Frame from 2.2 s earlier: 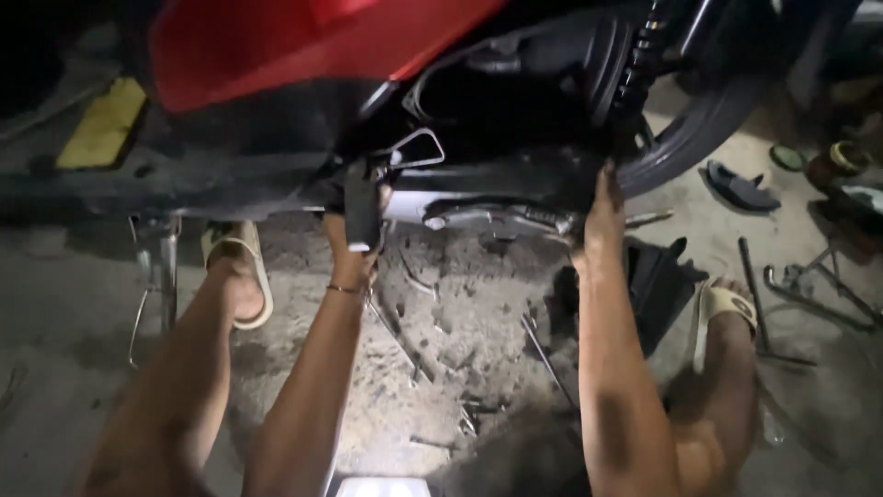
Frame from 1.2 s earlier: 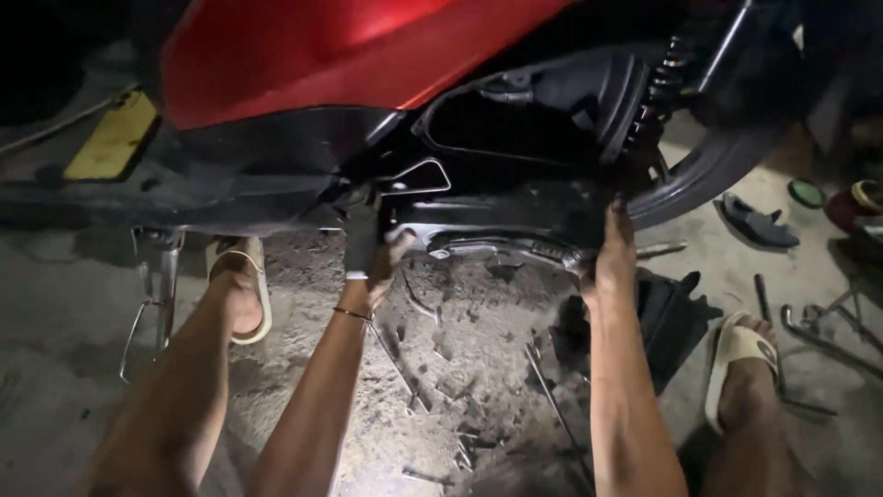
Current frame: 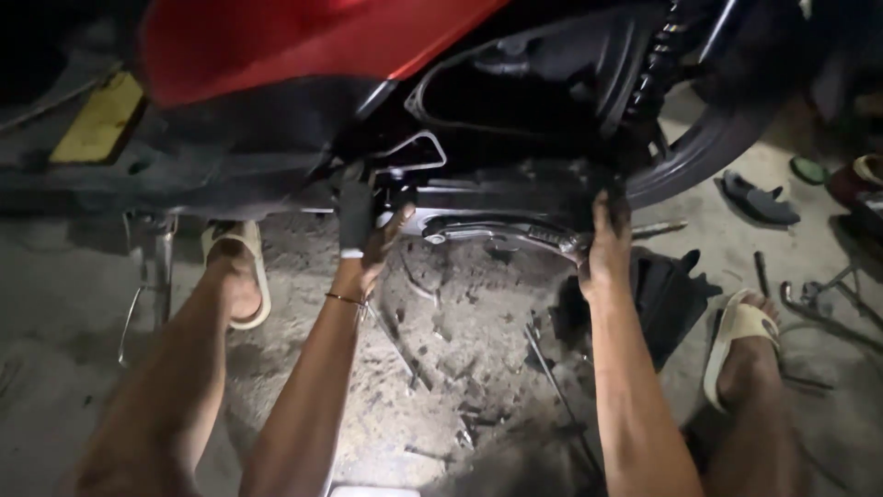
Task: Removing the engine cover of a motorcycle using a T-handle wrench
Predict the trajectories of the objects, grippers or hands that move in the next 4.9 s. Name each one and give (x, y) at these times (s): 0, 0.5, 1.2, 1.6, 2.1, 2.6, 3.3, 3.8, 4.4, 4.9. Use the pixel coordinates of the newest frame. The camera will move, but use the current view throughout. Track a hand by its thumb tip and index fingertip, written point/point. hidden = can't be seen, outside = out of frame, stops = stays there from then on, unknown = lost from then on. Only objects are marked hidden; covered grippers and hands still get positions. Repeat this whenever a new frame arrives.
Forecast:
black and silver engine cover with kick-start lever: (490, 204) (475, 296) (497, 231) (495, 209) (493, 196) (489, 193) (493, 195) (491, 192) (488, 201) (496, 193)
left hand: (404, 197)/(372, 154) (427, 302)/(353, 274) (420, 228)/(395, 216) (421, 235)/(387, 178) (415, 203)/(381, 155) (417, 208)/(384, 160) (408, 207)/(370, 163) (414, 209)/(375, 163) (412, 213)/(379, 179) (417, 212)/(379, 179)
right hand: (601, 184)/(608, 184) (585, 287)/(609, 276) (603, 241)/(632, 221) (606, 211)/(625, 194) (609, 190)/(624, 177) (609, 189)/(619, 184) (613, 187)/(620, 180) (615, 171)/(615, 172) (700, 284)/(677, 255) (638, 173)/(620, 170)

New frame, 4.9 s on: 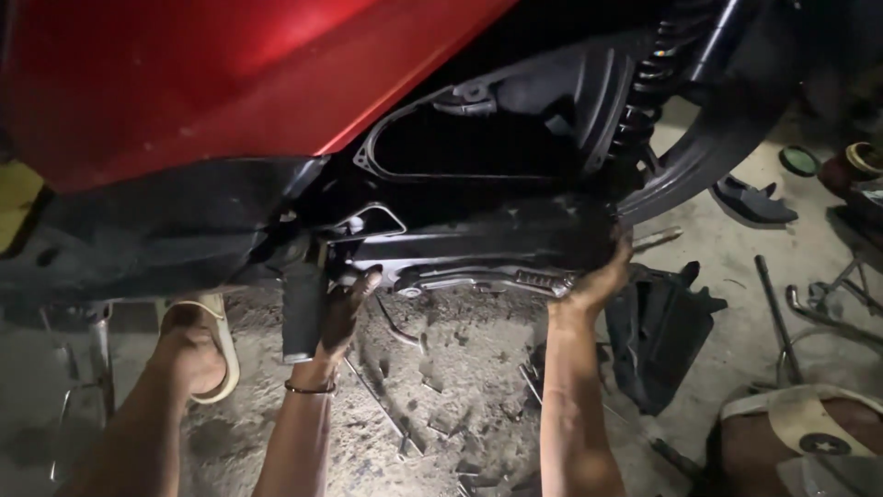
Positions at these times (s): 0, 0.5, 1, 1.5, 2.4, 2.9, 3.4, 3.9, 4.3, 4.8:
left hand: (381, 277)/(336, 239) (377, 290)/(351, 256) (372, 259)/(343, 226) (387, 259)/(340, 211) (353, 251)/(324, 218) (346, 256)/(326, 223) (334, 259)/(322, 227) (332, 258)/(326, 229) (314, 255)/(314, 227) (303, 259)/(307, 231)
right hand: (627, 217)/(607, 213) (616, 233)/(601, 228) (609, 224)/(604, 218) (630, 228)/(559, 252) (604, 233)/(537, 238) (589, 236)/(552, 238) (595, 241)/(543, 239) (598, 242)/(551, 244) (592, 243)/(541, 243) (589, 244)/(543, 243)

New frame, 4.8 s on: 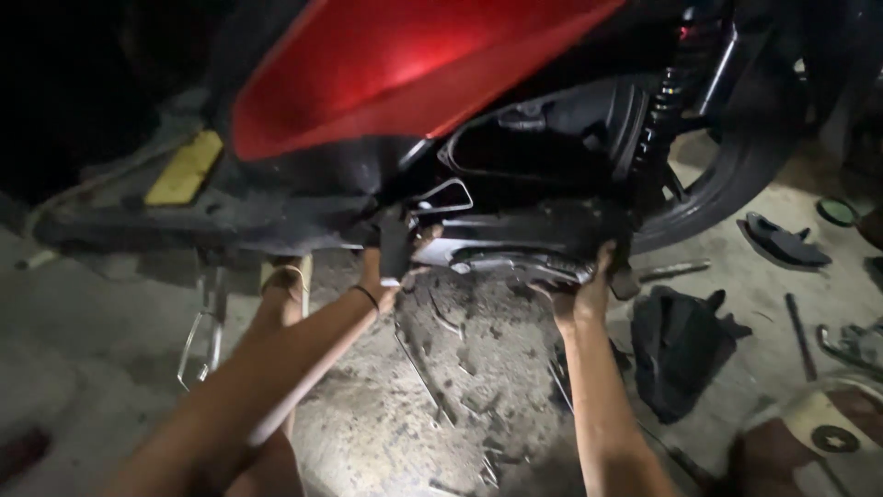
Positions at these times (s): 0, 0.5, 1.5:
right hand: (614, 231)/(578, 236) (602, 245)/(566, 227) (607, 243)/(571, 234)

